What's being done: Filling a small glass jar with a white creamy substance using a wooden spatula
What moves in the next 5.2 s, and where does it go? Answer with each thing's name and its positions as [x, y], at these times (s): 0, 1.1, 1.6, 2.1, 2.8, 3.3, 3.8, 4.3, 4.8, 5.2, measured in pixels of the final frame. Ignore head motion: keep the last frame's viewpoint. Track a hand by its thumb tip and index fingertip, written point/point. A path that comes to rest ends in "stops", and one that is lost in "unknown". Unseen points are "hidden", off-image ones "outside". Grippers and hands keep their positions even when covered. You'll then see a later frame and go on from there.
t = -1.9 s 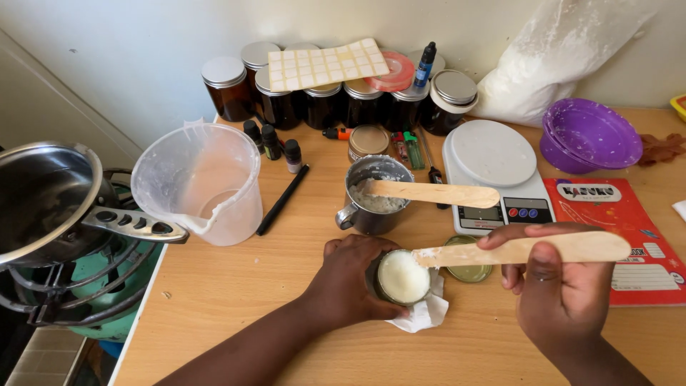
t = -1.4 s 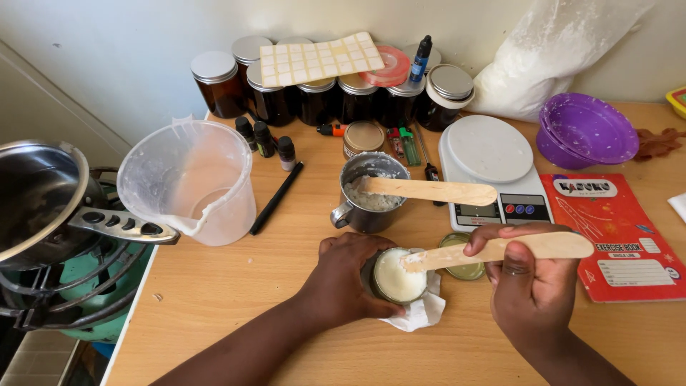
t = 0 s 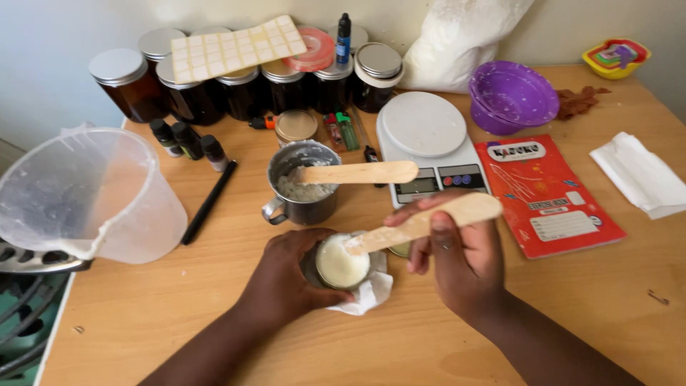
wooden spatula with cream on its tip: [424, 224] [434, 221] [429, 217] [408, 211] [437, 234] [438, 224] [425, 218] [410, 211] [444, 239] [435, 233]
right hand: [437, 218]/[425, 209] [441, 215]/[438, 209] [439, 209]/[437, 204] [430, 184]/[419, 188] [442, 227]/[440, 224] [441, 213]/[436, 211] [429, 207]/[423, 204] [429, 181]/[420, 189] [441, 232]/[439, 226] [433, 223]/[429, 221]

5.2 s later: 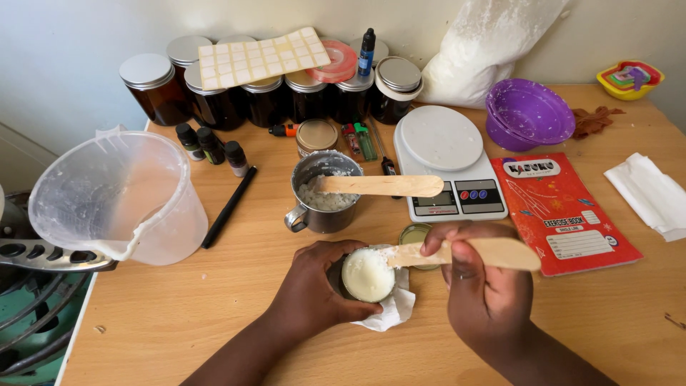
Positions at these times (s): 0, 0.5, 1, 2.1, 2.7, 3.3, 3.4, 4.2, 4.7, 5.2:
wooden spatula with cream on its tip: [461, 254] [429, 229] [468, 259] [434, 229] [470, 228] [444, 239] [439, 232] [471, 273] [455, 255] [461, 251]
right hand: [460, 245]/[455, 243] [448, 199]/[440, 205] [464, 252]/[459, 247] [443, 207]/[435, 211] [483, 213]/[473, 213] [446, 224]/[440, 225] [447, 214]/[442, 217] [470, 273]/[463, 262] [466, 255]/[455, 246] [464, 244]/[455, 240]

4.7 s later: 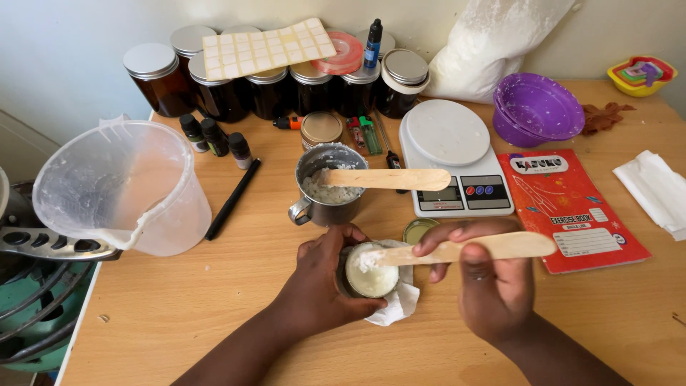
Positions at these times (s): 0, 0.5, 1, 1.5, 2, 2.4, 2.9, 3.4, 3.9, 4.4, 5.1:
wooden spatula with cream on its tip: [461, 251] [467, 247] [442, 227] [465, 248] [450, 242] [443, 225] [474, 223] [483, 247] [467, 239] [451, 227] [479, 221]
left hand: [382, 310]/[363, 243] [381, 311]/[373, 245] [382, 311]/[377, 247] [383, 312]/[375, 246] [383, 312]/[375, 246] [383, 311]/[376, 244] [361, 307]/[378, 241] [379, 310]/[376, 237] [379, 312]/[375, 243] [380, 310]/[375, 245] [376, 312]/[376, 232]
right hand: [472, 251]/[461, 242] [471, 240]/[460, 236] [454, 212]/[444, 210] [461, 244]/[453, 238] [451, 230]/[442, 225] [458, 198]/[450, 207] [495, 199]/[483, 202] [484, 236]/[480, 233] [466, 227]/[460, 228] [466, 204]/[461, 210] [503, 196]/[491, 200]

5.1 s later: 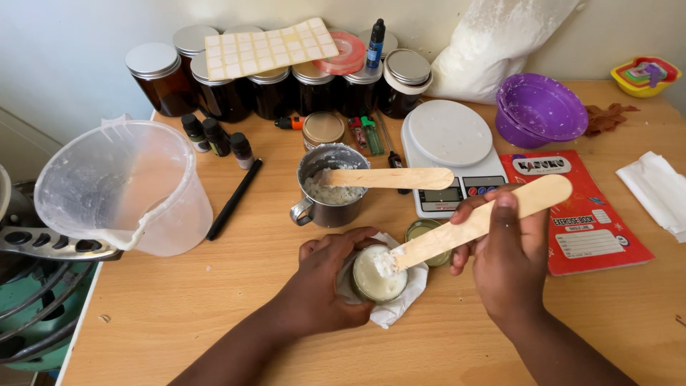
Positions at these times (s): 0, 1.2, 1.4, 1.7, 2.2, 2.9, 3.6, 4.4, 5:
wooden spatula with cream on its tip: [480, 222] [459, 239] [450, 226] [447, 228] [490, 240] [455, 241] [463, 217] [399, 235] [408, 238]
crumpled white tissue: [402, 301] [397, 305] [398, 304] [398, 304] [399, 298] [397, 302] [391, 312] stops
right hand: [504, 198]/[492, 201] [459, 227]/[453, 225] [456, 207]/[453, 211] [467, 201]/[459, 206] [495, 230]/[487, 226] [454, 232]/[448, 232] [495, 186]/[480, 193] [408, 260]/[395, 246] [420, 263]/[409, 252]

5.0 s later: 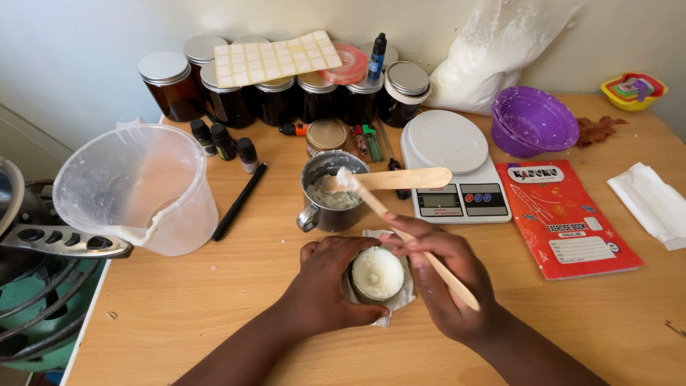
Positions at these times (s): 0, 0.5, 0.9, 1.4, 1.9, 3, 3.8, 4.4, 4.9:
wooden spatula with cream on its tip: [409, 239] [420, 236] [417, 233] [509, 222] [492, 245] [485, 247] stops
left hand: [385, 319]/[380, 244] [390, 306]/[362, 222] [389, 305]/[360, 224] [381, 282]/[353, 215] [346, 250]/[347, 236] [273, 223]/[275, 214] [277, 249]/[285, 239] [281, 245]/[289, 239] [277, 211]/[273, 200]
right hand: [421, 263]/[411, 252] [431, 256]/[422, 245] [419, 252]/[410, 242] [532, 222]/[541, 206] [496, 241]/[497, 227] [489, 245]/[489, 232] [487, 245]/[487, 231] stops

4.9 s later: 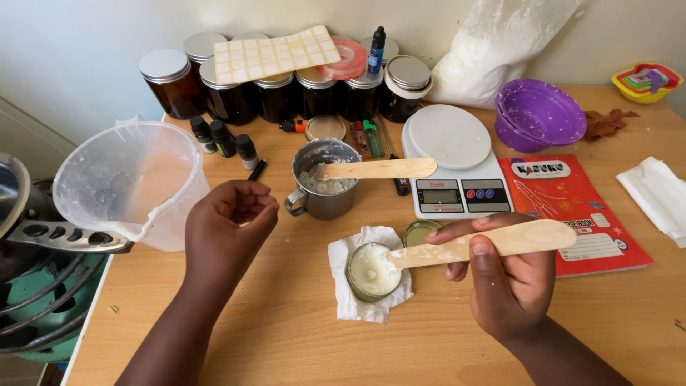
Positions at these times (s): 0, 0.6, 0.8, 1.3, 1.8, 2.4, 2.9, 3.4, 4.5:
wooden spatula with cream on its tip: [480, 246] [475, 237] [471, 239] [452, 244] [459, 235] [458, 236] [468, 227] [458, 236] [467, 220]
left hand: [274, 207]/[269, 197] [381, 317]/[361, 222] [381, 315]/[363, 222] [379, 317]/[363, 227] [378, 316]/[363, 228] [380, 317]/[364, 229] [380, 316]/[364, 229] [379, 316]/[366, 234] [379, 315]/[366, 235]
right hand: [480, 243]/[480, 226] [481, 235]/[489, 217] [474, 237]/[476, 227] [462, 243]/[461, 233] [462, 235]/[466, 225] [465, 235]/[466, 227] [475, 226]/[479, 213] [458, 235]/[462, 229] [473, 210]/[472, 207]

